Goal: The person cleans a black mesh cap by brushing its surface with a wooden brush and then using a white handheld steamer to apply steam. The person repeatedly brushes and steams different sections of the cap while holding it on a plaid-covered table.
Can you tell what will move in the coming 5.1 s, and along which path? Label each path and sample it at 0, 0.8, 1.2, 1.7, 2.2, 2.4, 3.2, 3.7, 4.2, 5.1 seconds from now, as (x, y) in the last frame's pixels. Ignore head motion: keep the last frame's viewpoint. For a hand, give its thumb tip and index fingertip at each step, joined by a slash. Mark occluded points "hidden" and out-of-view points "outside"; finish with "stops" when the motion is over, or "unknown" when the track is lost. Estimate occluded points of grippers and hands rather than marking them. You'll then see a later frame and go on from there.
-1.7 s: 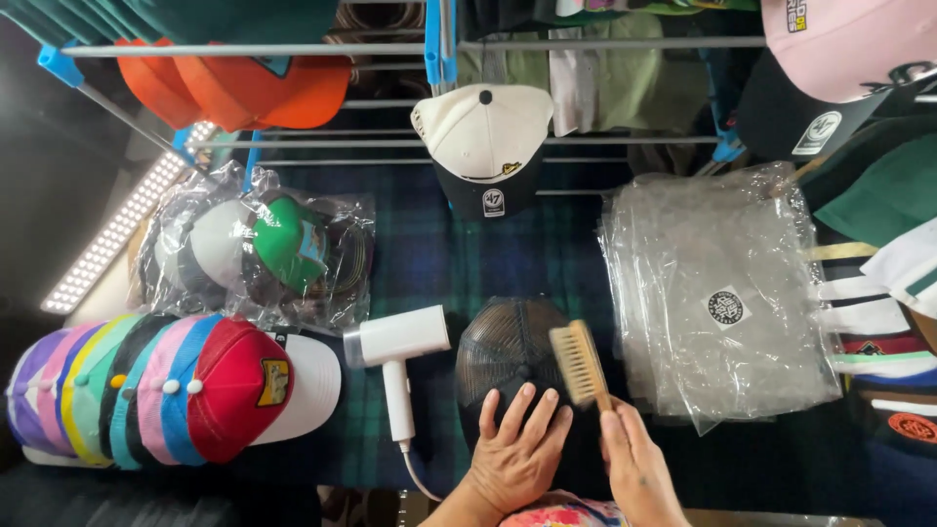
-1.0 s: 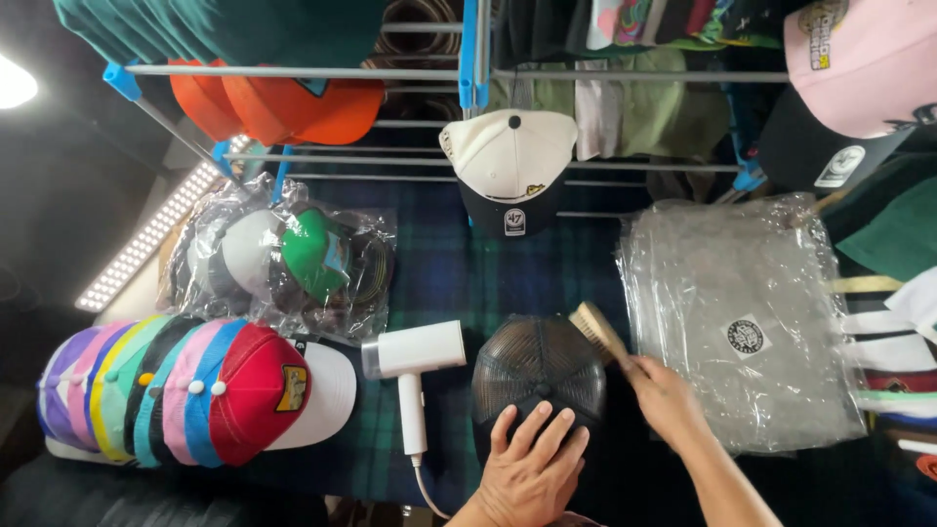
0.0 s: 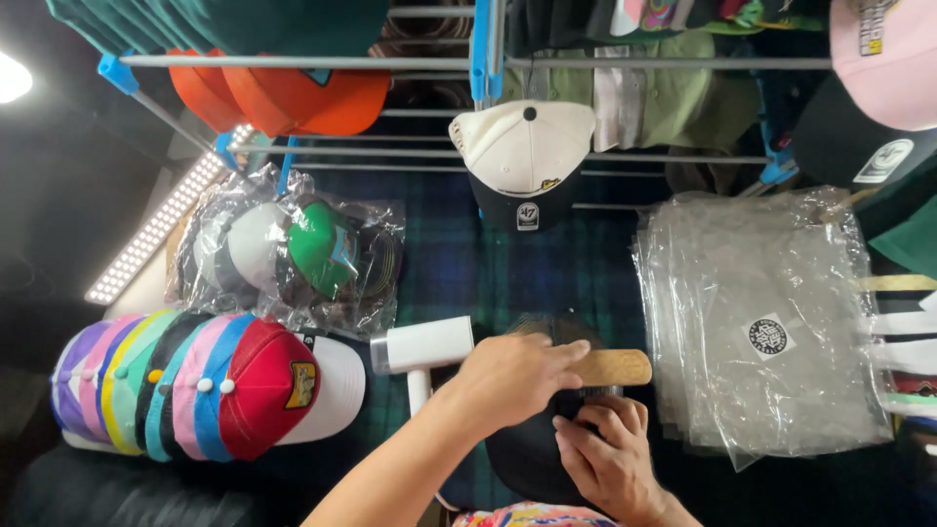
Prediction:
wooden brush: (603, 369) (486, 336) (475, 386) (466, 407) (542, 393) (525, 358) (497, 334) (494, 319) (527, 298) (527, 403)
left hand: (567, 367)/(574, 333) (464, 360)/(464, 347) (470, 423)/(460, 397) (464, 447)/(455, 421) (509, 429)/(509, 395) (504, 402)/(507, 362) (486, 386)/(492, 342) (467, 348)/(472, 338) (505, 307)/(504, 314) (550, 443)/(529, 403)
right hand: (562, 437)/(557, 424) (565, 432)/(558, 423) (564, 431)/(558, 423) (564, 430)/(558, 422) (563, 431)/(559, 425) (562, 433)/(558, 426) (563, 434)/(556, 422) (563, 433)/(557, 421) (564, 431)/(559, 421) (577, 434)/(566, 381)

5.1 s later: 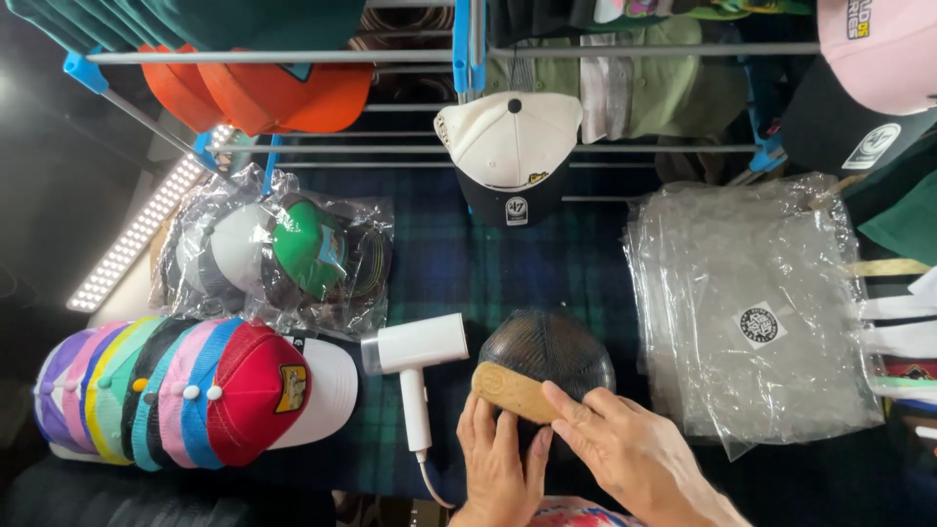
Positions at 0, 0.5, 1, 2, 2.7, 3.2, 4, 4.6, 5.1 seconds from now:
wooden brush: (518, 394) (517, 341) (531, 414) (612, 426) (501, 478) (511, 496) (645, 454) (576, 400) (639, 401)
left hand: (543, 432)/(521, 393) (535, 443)/(513, 397) (539, 450)/(509, 392) (493, 420)/(476, 379) (455, 419)/(486, 430) (489, 428)/(484, 433) (489, 427)/(490, 438) stops
right hand: (570, 422)/(557, 370) (565, 365)/(549, 334) (590, 434)/(594, 393) (616, 489)/(631, 474) (535, 504)/(551, 493) (553, 520)/(573, 520) (666, 499)/(684, 497) (605, 456)/(615, 472) (656, 441)/(642, 464)

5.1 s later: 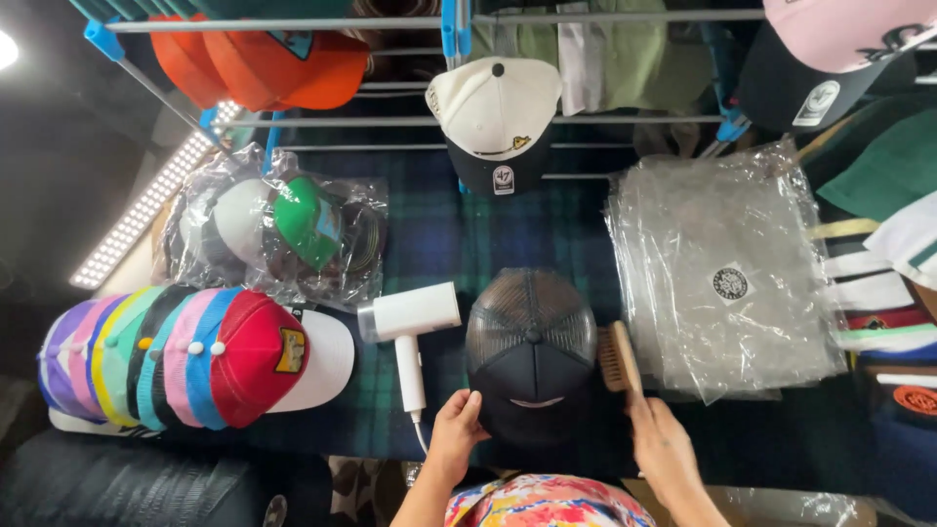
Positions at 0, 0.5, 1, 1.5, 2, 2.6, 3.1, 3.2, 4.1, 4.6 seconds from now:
wooden brush: (621, 360) (530, 332) (560, 281) (543, 312) (611, 349) (612, 306) (535, 329) (499, 286) (471, 289) (461, 377)
left hand: (479, 392)/(482, 404) (552, 403)/(543, 378) (536, 406)/(539, 393) (534, 409)/(546, 394) (536, 410)/(556, 393) (560, 402)/(560, 383) (505, 336)/(485, 351) (482, 312)/(466, 310) (445, 303)/(445, 313) (450, 391)/(457, 412)
right hand: (636, 395)/(624, 420) (577, 350)/(600, 351) (592, 316)/(598, 322) (585, 342)/(589, 334) (630, 388)/(619, 408) (621, 345)/(623, 351) (533, 389)/(529, 374) (536, 385)/(527, 373) (538, 390)/(531, 376) (540, 382)/(533, 371)

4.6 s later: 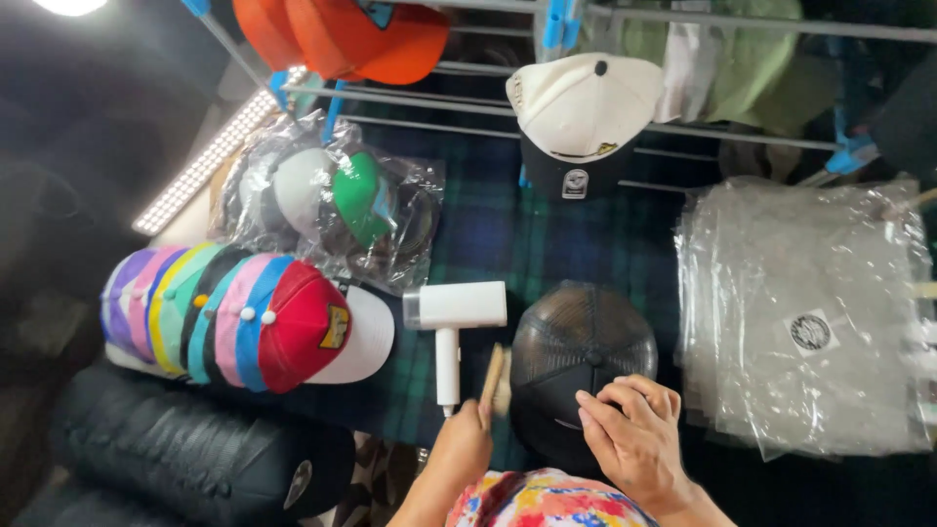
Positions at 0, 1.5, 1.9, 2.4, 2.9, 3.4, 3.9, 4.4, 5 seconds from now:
wooden brush: (495, 384) (606, 327) (625, 294) (695, 322) (517, 439) (644, 440) (662, 391) (664, 429) (661, 424)
left hand: (483, 397)/(486, 418) (611, 379)/(601, 382) (525, 398)/(503, 366) (515, 404)/(520, 406) (487, 399)/(506, 414) (514, 402)/(512, 405) (511, 400)/(511, 404) (509, 399)/(510, 392) (513, 346)/(520, 329)
right hand: (584, 410)/(579, 398) (587, 396)/(589, 360) (653, 308)/(647, 294) (705, 387)/(717, 368) (553, 478)/(563, 463) (674, 496)/(685, 484) (673, 425)/(657, 439) (665, 465)/(674, 432) (667, 346)/(639, 325)

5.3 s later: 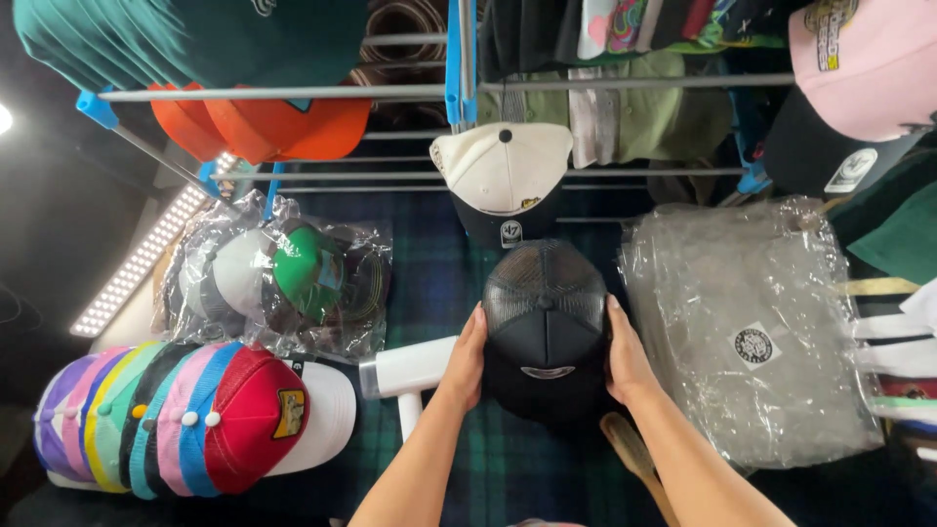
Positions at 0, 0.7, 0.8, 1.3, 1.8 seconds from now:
black mesh cap: (545, 331) (551, 412) (548, 442) (542, 481) (543, 492)
left hand: (481, 309)/(486, 298) (479, 411)/(468, 368) (477, 441)/(471, 397) (460, 462)/(461, 459) (464, 457)/(466, 450)
right hand: (606, 295)/(602, 292) (634, 417)/(610, 381) (623, 439)/(611, 387) (622, 454)/(627, 450) (612, 434)/(612, 424)

